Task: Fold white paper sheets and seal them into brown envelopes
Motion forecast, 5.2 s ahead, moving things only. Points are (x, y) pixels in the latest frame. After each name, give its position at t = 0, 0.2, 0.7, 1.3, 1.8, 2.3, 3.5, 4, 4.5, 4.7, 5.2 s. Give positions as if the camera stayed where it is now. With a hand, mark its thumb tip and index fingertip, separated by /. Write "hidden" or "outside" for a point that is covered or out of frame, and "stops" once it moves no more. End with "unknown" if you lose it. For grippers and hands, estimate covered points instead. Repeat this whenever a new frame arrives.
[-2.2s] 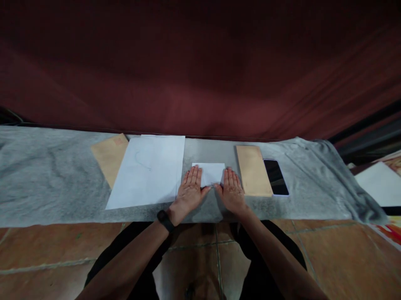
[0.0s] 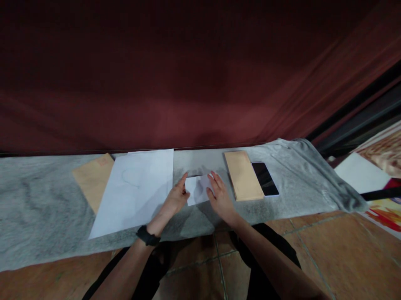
brown envelope: (94, 180) (94, 180) (94, 180) (94, 180) (94, 180) (94, 180) (91, 179) (90, 181) (46, 169) (16, 160) (181, 165)
right hand: (209, 190)/(208, 176) (201, 197)/(202, 182) (208, 190)/(209, 177) (217, 185)/(216, 178) (202, 193)/(201, 181) (206, 192)/(209, 177) (207, 192)/(212, 177) (207, 192)/(211, 177) (207, 192)/(210, 177) (207, 190)/(208, 177) (206, 181)/(202, 178)

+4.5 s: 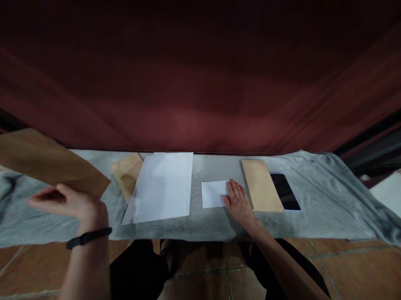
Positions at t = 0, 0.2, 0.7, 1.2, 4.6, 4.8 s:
brown envelope: (102, 160) (87, 151) (205, 167) (212, 171) (211, 197) (195, 187)
right hand: (224, 197)/(228, 183) (224, 195)/(226, 182) (226, 186)/(221, 182) (231, 184)/(229, 183) (237, 201)/(234, 200) (238, 185)/(236, 185)

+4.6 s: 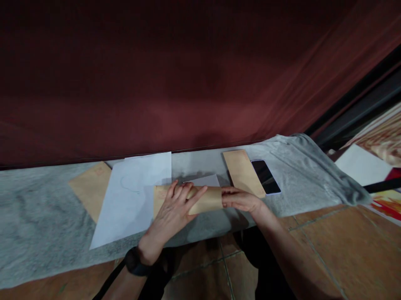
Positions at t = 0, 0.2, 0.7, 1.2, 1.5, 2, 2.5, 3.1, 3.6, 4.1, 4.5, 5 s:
folded white paper sheet: (205, 182) (205, 182) (202, 191) (213, 170) (201, 179) (203, 183) (209, 183) (213, 180) (216, 176) hidden hidden hidden
brown envelope: (188, 200) (169, 193) (157, 197) (156, 196) (159, 197) (156, 196) (173, 193) (185, 191) (187, 189) (196, 175) (198, 168) (195, 171)
left hand: (194, 210)/(203, 186) (178, 203)/(177, 175) (167, 210)/(164, 178) (166, 211)/(162, 178) (169, 209)/(164, 177) (169, 205)/(165, 175) (186, 204)/(183, 174) (194, 204)/(194, 174) (197, 202)/(196, 173) (201, 191)/(191, 166) (191, 180)/(183, 175) (206, 187)/(201, 185)
right hand: (218, 197)/(216, 197) (220, 180)/(218, 180) (212, 190)/(218, 184) (226, 172)/(226, 172) (217, 178)/(216, 180) (215, 181)/(214, 184) (212, 182)/(209, 186) (209, 188)/(208, 193) (214, 185)/(217, 181) (218, 179)/(215, 177) stops

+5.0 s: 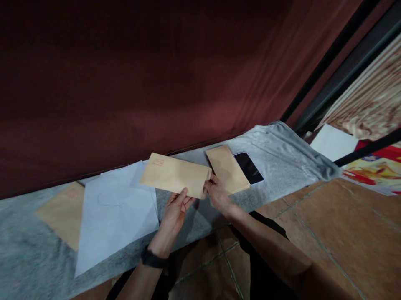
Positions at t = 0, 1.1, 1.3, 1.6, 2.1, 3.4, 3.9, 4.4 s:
brown envelope: (175, 176) (185, 193) stops
right hand: (201, 182)/(201, 178) (191, 202)/(188, 186) (192, 204)/(188, 187) (191, 215)/(185, 202) (204, 196)/(195, 198) (196, 239)/(190, 220) (198, 244)/(196, 221) (198, 242)/(194, 217)

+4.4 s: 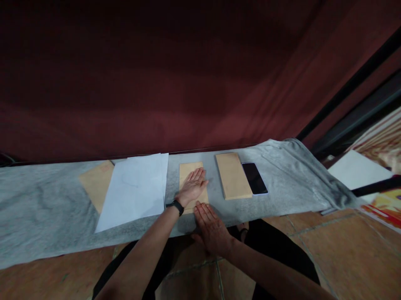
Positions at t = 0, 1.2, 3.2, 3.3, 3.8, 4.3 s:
left hand: (206, 182)/(205, 173) (190, 227)/(193, 210) (196, 207)/(189, 199) (193, 208)/(187, 197) (186, 203)/(186, 192) (205, 174)/(204, 164)
right hand: (194, 234)/(195, 210) (192, 225)/(194, 208) (198, 206)/(201, 211) (199, 207)/(201, 212) (201, 220)/(199, 204) (200, 220)/(199, 203)

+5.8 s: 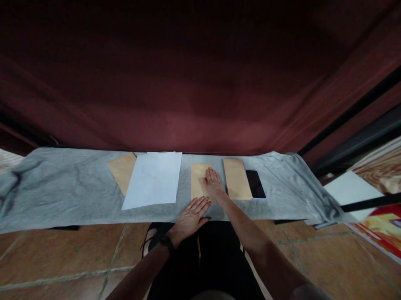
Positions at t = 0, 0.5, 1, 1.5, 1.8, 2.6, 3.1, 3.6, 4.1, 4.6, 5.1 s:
brown envelope: (202, 183) (203, 182) (204, 183) (203, 184) (203, 183) (203, 182) (203, 183) (203, 183) (198, 174) (196, 188) (196, 188)
left hand: (209, 220)/(211, 204) (208, 221)/(210, 205) (203, 217)/(205, 204) (202, 215)/(200, 204) (213, 202)/(211, 191) (211, 193)/(210, 182) (197, 211)/(203, 203) (201, 206)/(206, 203) (198, 189)/(203, 191) (197, 203)/(203, 210) (208, 216)/(203, 203)
right hand: (203, 180)/(208, 171) (207, 209)/(209, 195) (205, 216)/(207, 202) (210, 218)/(213, 203) (209, 219)/(213, 203) (211, 219)/(212, 203) (212, 215)/(211, 203) (217, 205)/(214, 196) (223, 201)/(218, 189) (207, 216)/(203, 205) (203, 218)/(200, 205)

